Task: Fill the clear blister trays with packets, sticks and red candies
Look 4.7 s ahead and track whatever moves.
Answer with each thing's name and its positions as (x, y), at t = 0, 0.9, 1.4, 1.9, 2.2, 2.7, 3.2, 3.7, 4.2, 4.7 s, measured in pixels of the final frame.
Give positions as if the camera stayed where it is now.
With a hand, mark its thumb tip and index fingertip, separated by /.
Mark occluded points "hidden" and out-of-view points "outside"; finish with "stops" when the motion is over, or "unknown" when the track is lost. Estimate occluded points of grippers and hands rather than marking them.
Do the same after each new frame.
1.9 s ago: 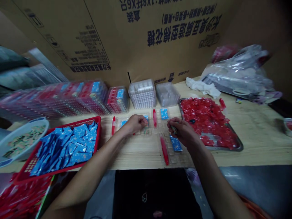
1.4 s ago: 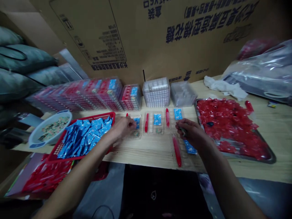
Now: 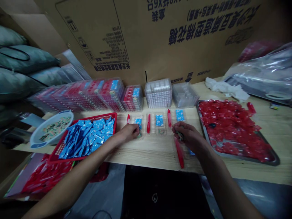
handful of small green packets: (179, 136) (176, 137) (177, 137) (174, 137) (175, 137) (185, 132) (188, 136) (181, 126) (181, 127) hidden
right hand: (173, 127)/(176, 129) (169, 128)/(172, 130) (170, 128)/(173, 131) (166, 128)/(170, 131) (168, 128)/(172, 130) (179, 124)/(181, 126) (183, 127)/(184, 128) (180, 121)/(179, 119) (177, 123)/(176, 120) unknown

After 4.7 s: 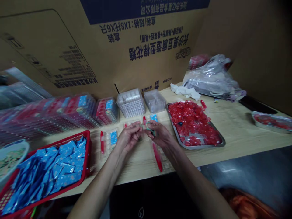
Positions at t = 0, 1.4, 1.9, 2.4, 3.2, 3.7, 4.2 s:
handful of small green packets: hidden (172, 125) (164, 138) (156, 130) (160, 130) (159, 132) (177, 130)
small green packet: (139, 129) (134, 129) (139, 137) hidden hidden hidden hidden
left hand: (137, 126)/(136, 122) (138, 129)/(136, 127) (137, 136)/(140, 137) (154, 125)/(152, 122) (154, 124)/(152, 124) (157, 129)/(154, 126) (155, 126)/(156, 124)

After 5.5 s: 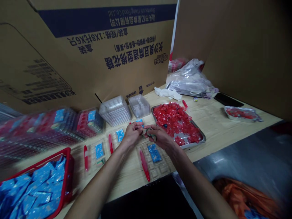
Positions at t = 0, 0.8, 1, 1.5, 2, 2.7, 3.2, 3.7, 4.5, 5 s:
handful of small green packets: (151, 135) (149, 133) (147, 132) (161, 132) (158, 130) (153, 131) (150, 130) (144, 129) (138, 134) hidden
small green packet: hidden hidden hidden hidden hidden hidden hidden hidden (138, 132) (163, 168)
left hand: (146, 130)/(144, 125) (136, 121)/(133, 119) (144, 126)/(142, 125) (143, 131)/(144, 131) (148, 131)/(150, 130) (151, 129)/(151, 130) (147, 126)/(146, 122) (143, 127)/(141, 124) (136, 135)/(137, 129) (162, 167)/(168, 168)
right hand: (147, 133)/(145, 129) (145, 134)/(146, 131) (145, 131)/(148, 131) (155, 127)/(155, 125) (162, 121)/(157, 121) (157, 121)/(150, 121) (151, 128)/(149, 123) (142, 131)/(143, 126) (149, 132)/(143, 126) (169, 133)/(165, 132)

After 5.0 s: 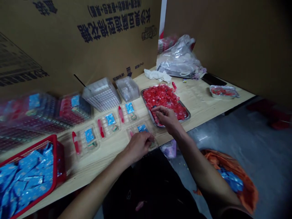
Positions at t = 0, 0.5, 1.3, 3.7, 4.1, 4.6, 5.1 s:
clear blister tray with blue packet and red stick: (86, 141) (86, 141) (86, 141) (86, 141) (86, 141) (84, 141) (73, 145)
left hand: (150, 143)/(156, 143) (149, 142)/(154, 144) (140, 120)/(143, 117) outside (80, 108)/(78, 103) (80, 132)/(76, 128) (106, 134)/(109, 129)
right hand: (156, 112)/(153, 112) (152, 115)/(149, 116) (142, 114)/(138, 116) (91, 118)/(86, 127) (99, 72)/(84, 78) (122, 106)/(120, 97) (145, 143)/(140, 129)

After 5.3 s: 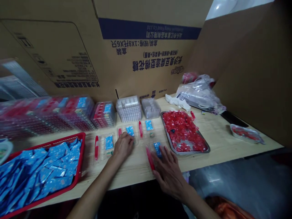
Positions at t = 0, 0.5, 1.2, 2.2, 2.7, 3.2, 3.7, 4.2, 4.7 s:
clear blister tray with blue packet and red stick: (156, 155) (148, 156) (172, 142) (165, 132) stops
empty clear blister tray: hidden hidden hidden (166, 147) (163, 158) (150, 155) (155, 161) stops
metal tray of red candies: (184, 132) (184, 132) (184, 132) (184, 132) (189, 125) (186, 125) (190, 127) stops
handful of red candies: hidden hidden hidden hidden hidden (184, 121) (176, 128) (157, 136) (155, 139)
left hand: (132, 140)/(134, 141) (123, 146)/(127, 146) (151, 149)/(151, 138) (166, 144)/(169, 135) (155, 166)/(165, 156) (152, 170)/(161, 164) (168, 126)/(166, 126) (156, 135)/(154, 132) (154, 138)/(152, 136)
right hand: (155, 170)/(152, 153) (151, 177)/(145, 158) (172, 152)/(170, 138) (209, 115)/(208, 109) (185, 124)/(182, 118) (184, 123)/(183, 116) (175, 125)/(174, 125) (157, 135)/(155, 134) (153, 141)/(153, 140)

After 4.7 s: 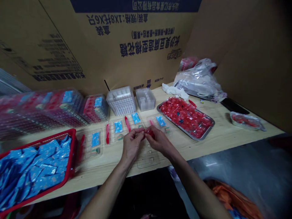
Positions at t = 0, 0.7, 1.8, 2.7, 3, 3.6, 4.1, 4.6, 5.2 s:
handful of red candies: (148, 133) (146, 137) (155, 144) (152, 144) (156, 144) (154, 144) (152, 142) (151, 143) (147, 139)
left hand: (146, 131)/(145, 129) (145, 136)/(145, 133) (146, 137)/(151, 134) (145, 140)/(144, 133) (142, 140)/(144, 136) (146, 144)/(148, 143) (146, 142)/(150, 143) (151, 140)/(148, 139) (148, 140)/(145, 135)
right hand: (146, 134)/(146, 133) (146, 136)/(148, 139) (152, 134)/(151, 136) (149, 139)/(147, 137) (153, 139)/(151, 137) (151, 142)/(149, 141) (150, 142)/(150, 139) (150, 146)/(147, 136) (146, 136)/(149, 137)

